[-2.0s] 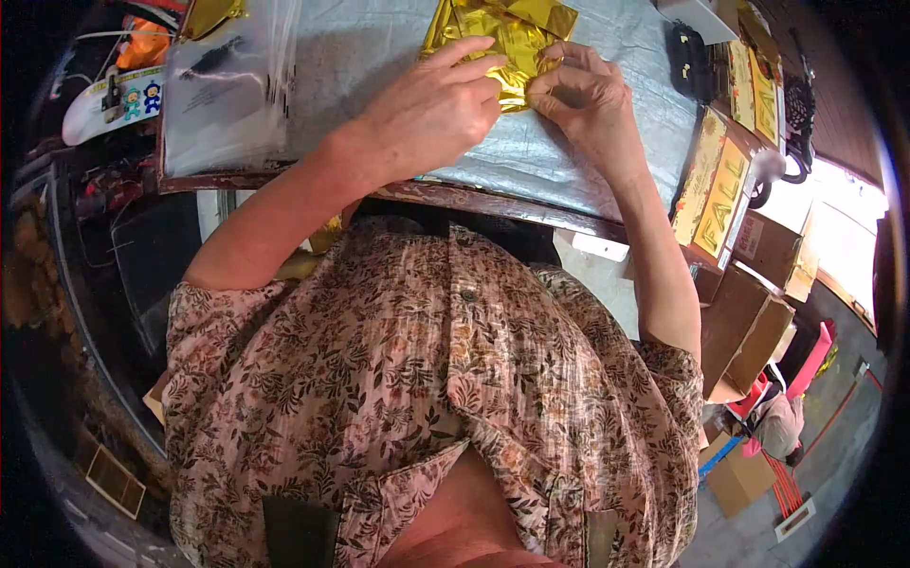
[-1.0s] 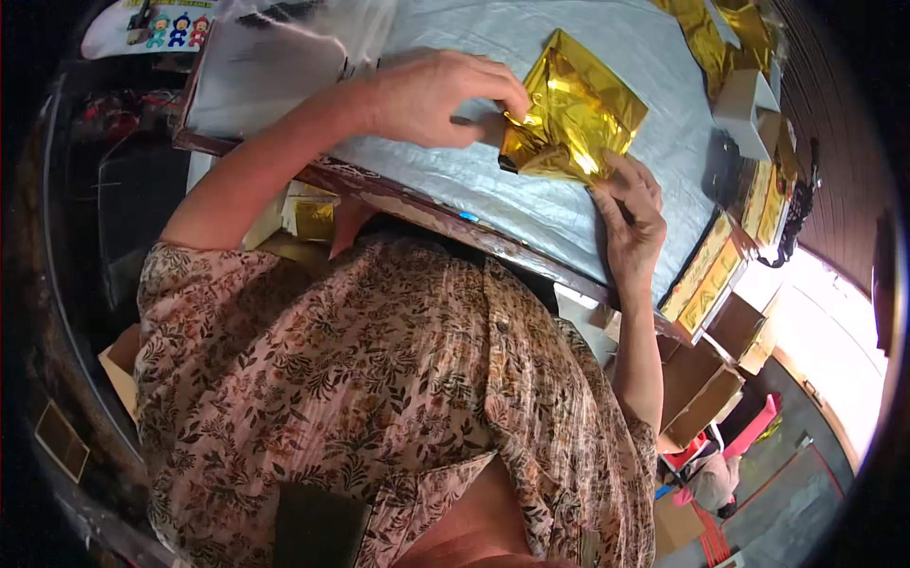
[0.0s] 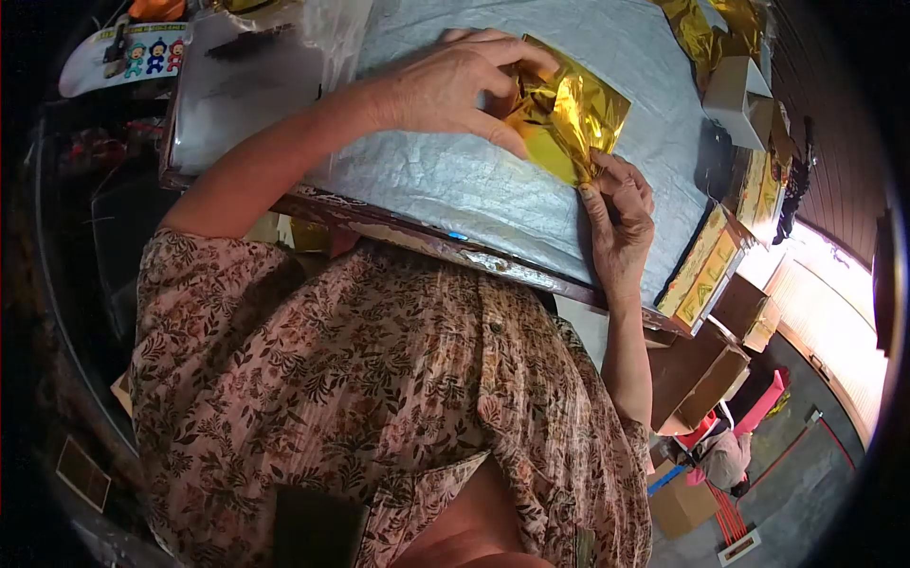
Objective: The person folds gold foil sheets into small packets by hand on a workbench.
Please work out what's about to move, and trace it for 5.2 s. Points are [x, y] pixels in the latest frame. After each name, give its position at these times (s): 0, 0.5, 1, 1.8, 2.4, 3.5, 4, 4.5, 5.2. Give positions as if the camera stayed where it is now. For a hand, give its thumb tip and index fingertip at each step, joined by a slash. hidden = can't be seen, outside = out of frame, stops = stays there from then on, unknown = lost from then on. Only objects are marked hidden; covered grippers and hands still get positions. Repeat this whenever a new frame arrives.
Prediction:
gold foil packet: [566, 111] [561, 112] [557, 115] [562, 123] [557, 122] stops
left hand: [506, 151]/[489, 115] [505, 138]/[464, 117] [504, 134]/[467, 116] [521, 128]/[516, 94] [513, 166]/[570, 78] [572, 138]/[587, 85] [562, 132]/[594, 98] [572, 120]/[568, 99] [559, 111]/[555, 102]

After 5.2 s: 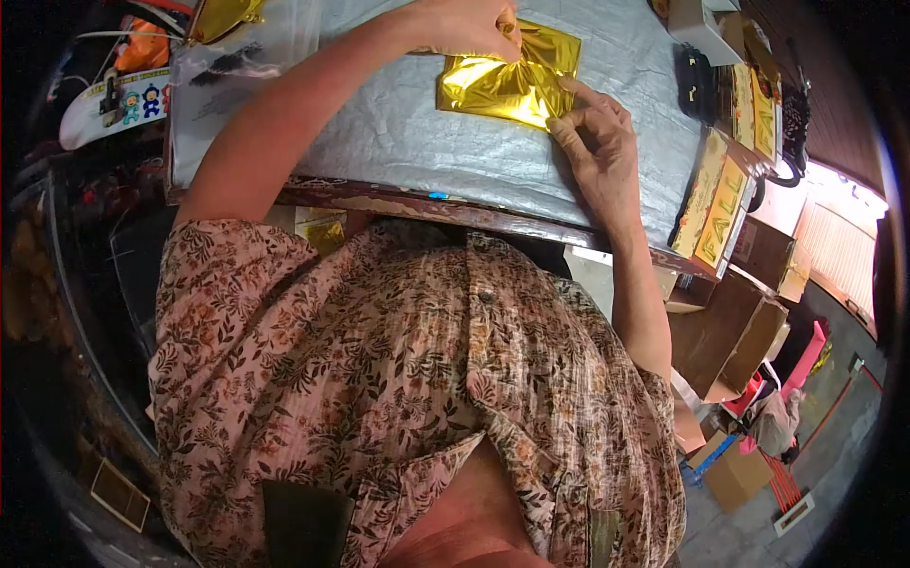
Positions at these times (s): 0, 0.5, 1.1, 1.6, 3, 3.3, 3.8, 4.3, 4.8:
left hand: [509, 57]/[507, 52] [509, 62]/[504, 49] [517, 37]/[503, 23] [511, 61]/[506, 40] [513, 47]/[487, 37] [497, 42]/[487, 18] [463, 110]/[477, 97] [476, 63]/[489, 26] [484, 65]/[508, 49]
right hand: [553, 127]/[560, 130] [548, 134]/[550, 105] [530, 147]/[532, 115] [530, 147]/[530, 113] [529, 149]/[530, 114] [529, 148]/[531, 116] [528, 149]/[534, 116] [556, 136]/[560, 111] [584, 118]/[565, 117]

